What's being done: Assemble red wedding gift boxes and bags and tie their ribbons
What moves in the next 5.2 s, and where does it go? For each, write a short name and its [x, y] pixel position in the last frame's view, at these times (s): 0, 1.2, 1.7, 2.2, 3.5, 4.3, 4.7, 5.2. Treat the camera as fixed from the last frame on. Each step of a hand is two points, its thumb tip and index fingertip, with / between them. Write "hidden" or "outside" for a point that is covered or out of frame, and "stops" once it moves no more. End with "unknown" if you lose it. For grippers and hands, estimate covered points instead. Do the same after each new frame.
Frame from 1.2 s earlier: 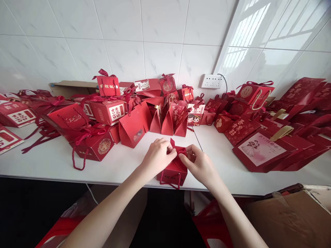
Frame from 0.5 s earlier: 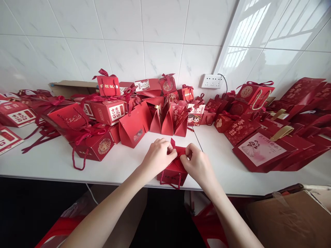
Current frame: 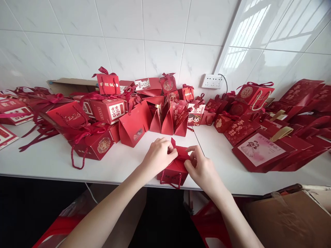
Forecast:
red gift box with ribbon bow: [173, 169] [173, 168] [174, 166] [180, 164] [199, 172] [201, 179] [202, 176] [196, 175]
left hand: [173, 150]/[169, 155] [176, 148]/[170, 154] [177, 150]/[172, 151] [181, 148]/[180, 148] [199, 160]/[200, 159] [201, 158]/[200, 163] [197, 155]/[203, 153] [203, 160]/[197, 161]
right hand: [189, 161]/[187, 154] [186, 156]/[192, 165] [182, 155]/[189, 156] [186, 155]/[192, 158] [211, 164]/[217, 173] [215, 176]/[220, 184] [216, 173]/[218, 178] [214, 174]/[211, 169]

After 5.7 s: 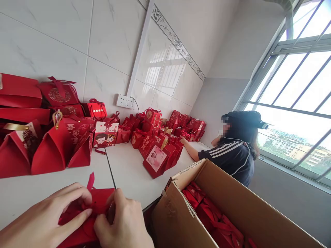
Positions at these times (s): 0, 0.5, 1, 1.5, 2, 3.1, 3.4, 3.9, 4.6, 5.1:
red gift box with ribbon bow: [89, 220] [80, 234] [87, 234] [88, 232] [94, 209] [95, 218] [99, 215] [103, 211] [95, 213] [97, 217]
right hand: [102, 223]/[104, 214] [103, 219]/[106, 216] [105, 215]/[109, 215] unknown

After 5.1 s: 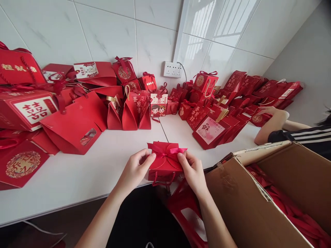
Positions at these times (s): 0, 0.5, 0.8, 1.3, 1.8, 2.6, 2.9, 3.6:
red gift box with ribbon bow: [165, 162] [165, 162] [166, 162] [139, 161] [159, 165] [172, 169] [181, 175] [232, 199]
left hand: [156, 153]/[146, 164] [153, 152]/[144, 163] [156, 159]/[148, 156] [125, 147]/[124, 143] [148, 156]/[145, 158] [144, 160]/[145, 155] [168, 169]/[165, 172] [229, 179]/[222, 174]
right hand: [178, 152]/[183, 166] [181, 153]/[184, 165] [187, 151]/[182, 159] [184, 163]/[180, 161] [162, 184]/[181, 145] [178, 187]/[195, 152] [187, 196]/[206, 155] [229, 223]/[265, 171]

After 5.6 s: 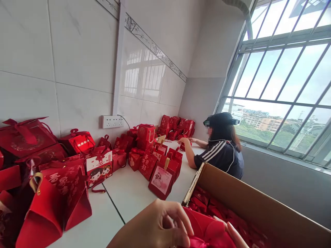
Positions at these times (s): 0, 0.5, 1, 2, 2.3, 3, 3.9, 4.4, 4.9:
red gift box with ribbon bow: [207, 233] outside [215, 224] [250, 232] [253, 228] [268, 236] [272, 239] [274, 240] [277, 242]
left hand: [191, 239]/[188, 238] [191, 244]/outside [193, 187]/[189, 194] [232, 200]/[223, 215] [279, 243]/[272, 247] outside outside outside outside

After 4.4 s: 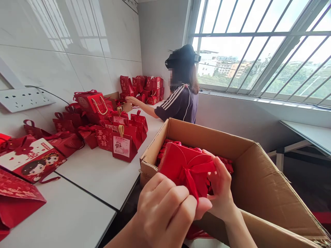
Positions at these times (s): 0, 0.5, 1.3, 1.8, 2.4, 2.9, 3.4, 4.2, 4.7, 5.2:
red gift box with ribbon bow: [185, 172] [183, 175] [182, 182] [186, 187] [196, 188] [204, 176] [228, 154] [181, 165] hidden hidden
left hand: [200, 195]/[195, 201] [205, 201]/[195, 210] [203, 211]/[196, 229] [212, 227]/[203, 244] [217, 230]/[215, 242] [172, 144]/[166, 154] [173, 161]/[170, 166] [170, 162]/[168, 168] [172, 168]/[169, 169] [34, 232]/[45, 233]
right hand: [187, 189]/[217, 160] [186, 192]/[216, 162] [186, 200]/[220, 169] [190, 204]/[228, 174] [200, 201]/[239, 176] [206, 193]/[241, 162] [244, 157]/[231, 153] [183, 172]/[188, 158] unknown

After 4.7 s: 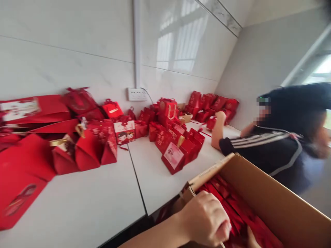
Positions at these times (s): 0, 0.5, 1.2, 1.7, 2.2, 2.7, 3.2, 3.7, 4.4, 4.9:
red gift bag with gold ribbon handle: [64, 156] [64, 156] [62, 166] [124, 181] [85, 190] [90, 184] [100, 179] [95, 186] [98, 185] [102, 191]
left hand: [228, 227]/[221, 222] [110, 178]/[112, 182] [84, 181]/[87, 180] [98, 181]/[103, 182] [85, 181]/[89, 171] [84, 174]/[89, 170] [90, 180]/[96, 170] [86, 172]/[86, 172] [85, 176]/[87, 174] [93, 176]/[97, 178]

